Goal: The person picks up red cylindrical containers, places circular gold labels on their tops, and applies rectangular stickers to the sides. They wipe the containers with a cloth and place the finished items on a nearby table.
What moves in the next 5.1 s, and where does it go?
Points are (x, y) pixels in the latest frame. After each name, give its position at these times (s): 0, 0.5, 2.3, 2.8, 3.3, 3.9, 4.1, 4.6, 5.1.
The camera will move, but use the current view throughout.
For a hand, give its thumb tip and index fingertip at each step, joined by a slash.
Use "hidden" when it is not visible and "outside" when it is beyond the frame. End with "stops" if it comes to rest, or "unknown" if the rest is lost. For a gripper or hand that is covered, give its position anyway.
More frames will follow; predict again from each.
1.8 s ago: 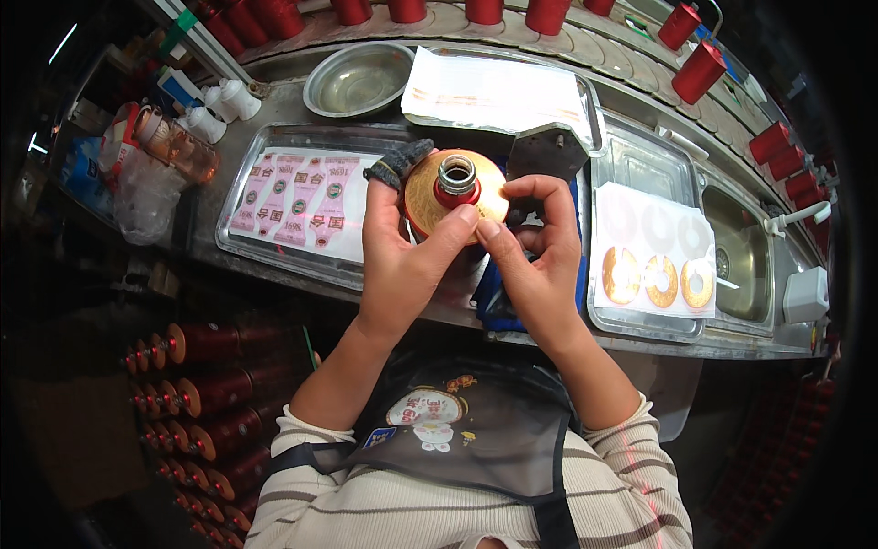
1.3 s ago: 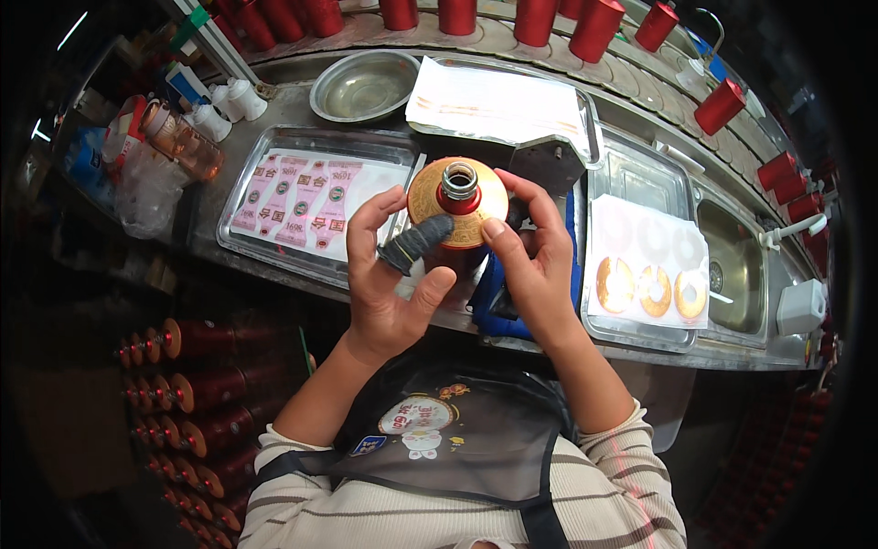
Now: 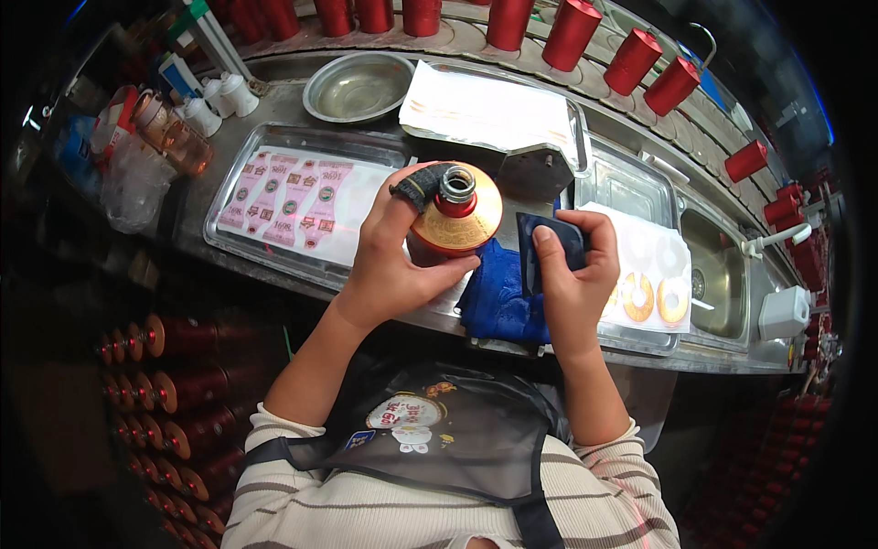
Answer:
red bottle with gold top: (451, 220) (451, 217) (468, 204) (472, 202) (474, 204) (479, 213) (465, 209) (478, 199) (429, 195)
dark blue flat squeegee: (547, 247) (532, 254) (482, 225) (510, 224) (505, 230) (517, 241) (515, 274) (533, 126) (615, 169)
left hand: (467, 261)/(447, 175) (466, 251)/(446, 171) (500, 243)/(441, 168) (496, 259)/(438, 165) (500, 268)/(435, 162) (499, 255)/(451, 186) (498, 257)/(445, 186) (497, 257)/(448, 148) (440, 165)/(423, 150)
right hand: (539, 234)/(559, 220) (522, 235)/(542, 218) (485, 246)/(479, 229) (492, 235)/(502, 219) (489, 243)/(497, 222) (494, 258)/(500, 243) (503, 268)/(517, 249) (528, 121)/(537, 111) (620, 132)/(620, 125)

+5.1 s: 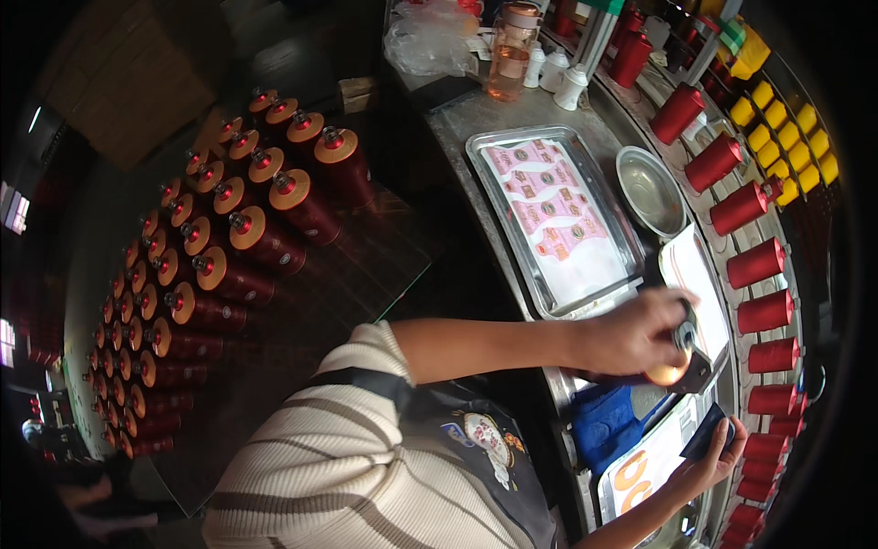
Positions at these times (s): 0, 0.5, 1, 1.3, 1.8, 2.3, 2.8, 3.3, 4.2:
red bottle with gold top: (656, 357) (392, 194) (390, 196) (482, 232) (622, 418) (624, 413) (630, 405) stops
dark blue flat squeegee: (705, 434) (689, 436) (671, 440) (593, 406) hidden hidden hidden (584, 463) hidden
left hand: (680, 356)/(680, 332) (399, 164)/(387, 154) (383, 165)/(373, 151) (403, 135)/(453, 115) (672, 354)/(662, 375) (645, 422)/(631, 383) (654, 409)/(650, 370) (650, 398)/(636, 363) (628, 386)/(633, 339)
right hand: (729, 422)/(732, 418) (711, 428)/(715, 423) (688, 431)/(695, 420) (573, 408)/(602, 385) (558, 444)/(635, 434) (559, 455)/(623, 435) (570, 438)/(631, 426) (565, 446)/(628, 430) (569, 452)/(624, 430)

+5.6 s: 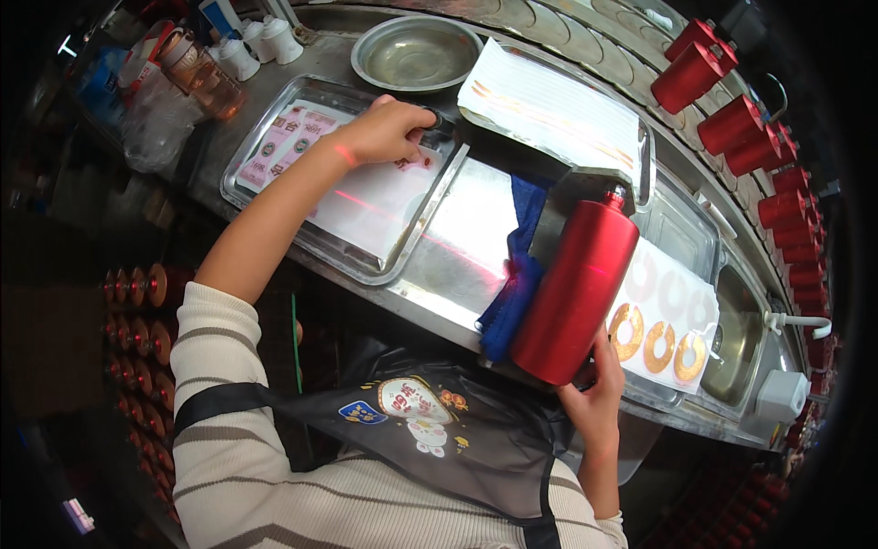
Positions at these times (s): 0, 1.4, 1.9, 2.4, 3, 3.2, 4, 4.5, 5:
pink decal with gold 1698 lettering: (416, 154) (579, 277) (581, 292) (579, 296) (583, 296) (582, 297) (588, 298) (590, 293) (591, 288)
left hand: (416, 157)/(410, 139) (589, 230)/(600, 208) (545, 348)/(583, 270) (534, 377)/(572, 255) (549, 355)/(588, 297) (553, 351)/(591, 286) unknown
right hand: (554, 369)/(592, 312) (547, 336)/(582, 286) (554, 347)/(593, 282) (556, 357)/(598, 284) (557, 339)/(597, 266) (559, 337)/(598, 262) (573, 319)/(611, 247) (598, 303)/(621, 244) (575, 330)/(611, 258)

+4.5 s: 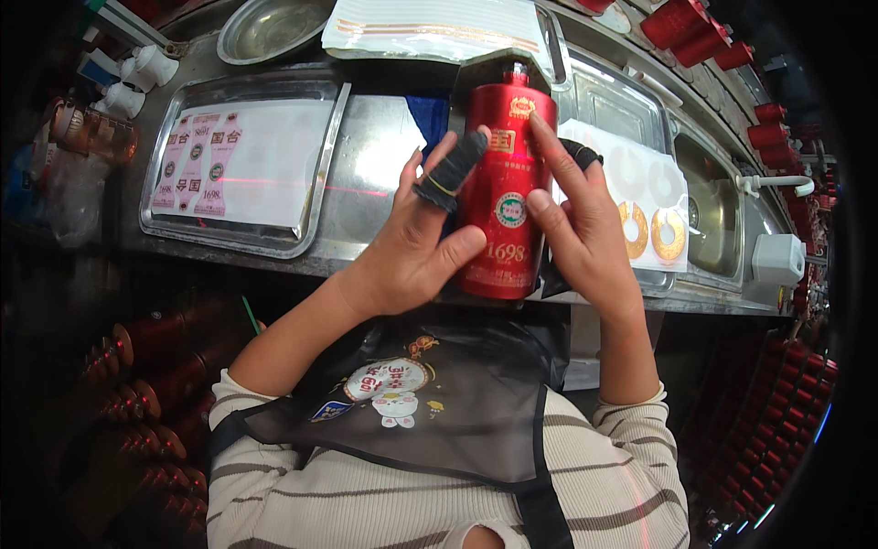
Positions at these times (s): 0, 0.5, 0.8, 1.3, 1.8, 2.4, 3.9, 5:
dark blue flat squeegee: (551, 279) (559, 296) (561, 298) (568, 291) (557, 301) hidden hidden hidden
left hand: (485, 243)/(481, 142) (491, 252)/(490, 146) (490, 255)/(486, 145) (486, 298)/(463, 142) (493, 284)/(477, 158) (504, 273)/(497, 161) (504, 265)/(504, 152) (486, 259)/(460, 143)
right hand: (530, 201)/(536, 127) (511, 240)/(528, 146) (513, 241)/(533, 145) (534, 235)/(561, 147) (529, 240)/(564, 156) (510, 238)/(526, 145) (508, 231)/(535, 135) (524, 253)/(558, 166)

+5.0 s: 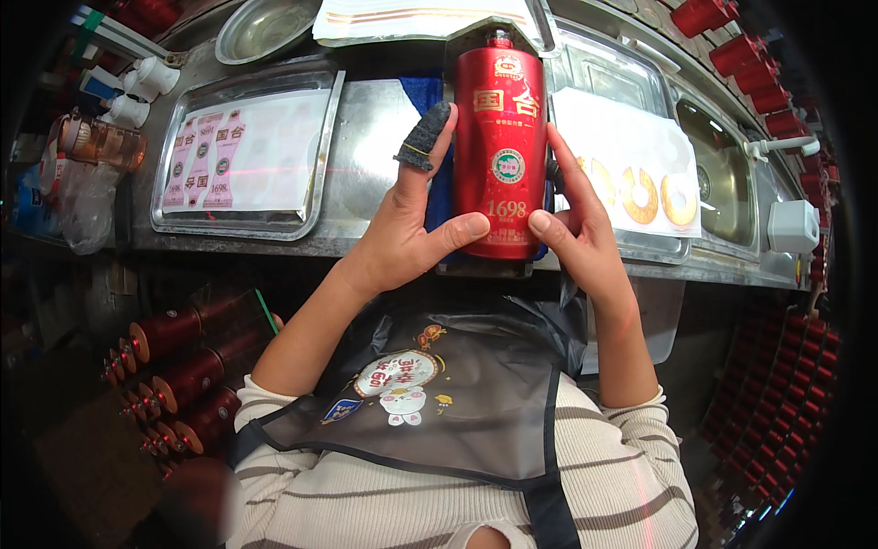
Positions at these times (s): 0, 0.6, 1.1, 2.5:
left hand: (486, 225)/(448, 113) (488, 231)/(442, 112) (487, 221)/(446, 114) (501, 250)/(443, 123)
right hand: (525, 217)/(553, 129) (526, 219)/(549, 131) (528, 219)/(548, 127) (579, 127)/(578, 91)

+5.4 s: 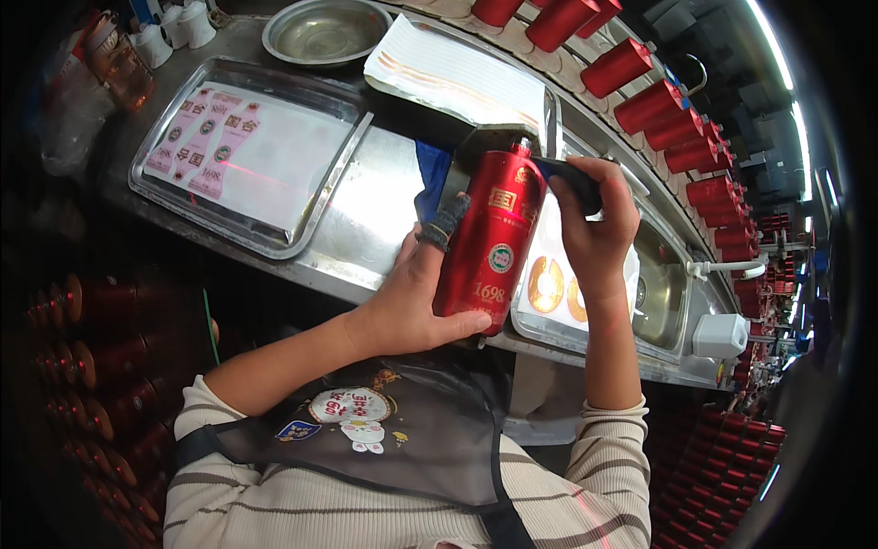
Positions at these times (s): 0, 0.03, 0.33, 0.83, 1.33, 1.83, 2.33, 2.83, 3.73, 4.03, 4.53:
dark blue flat squeegee: (569, 183) (556, 188) (487, 352) (524, 326) (541, 316) (496, 364) (526, 334) (517, 264) (551, 241) (566, 259) (490, 206)
left hand: (481, 324)/(457, 205) (480, 324)/(457, 206) (437, 314)/(423, 223) (450, 355)/(462, 304) (469, 349)/(448, 265) (445, 288)/(442, 243) (458, 319)/(455, 253) (462, 335)/(454, 267) (513, 217)/(502, 183) (525, 266)/(513, 234) (436, 220)/(423, 232)
right hand: (545, 188)/(554, 172) (545, 186)/(552, 171) (487, 361)/(479, 351) (523, 309)/(535, 306) (548, 303)/(559, 296) (489, 317)/(510, 315) (541, 310)/(540, 300) (520, 247)/(539, 230) (555, 226)/(569, 220) (573, 241)/(587, 235) (486, 237)/(471, 217)

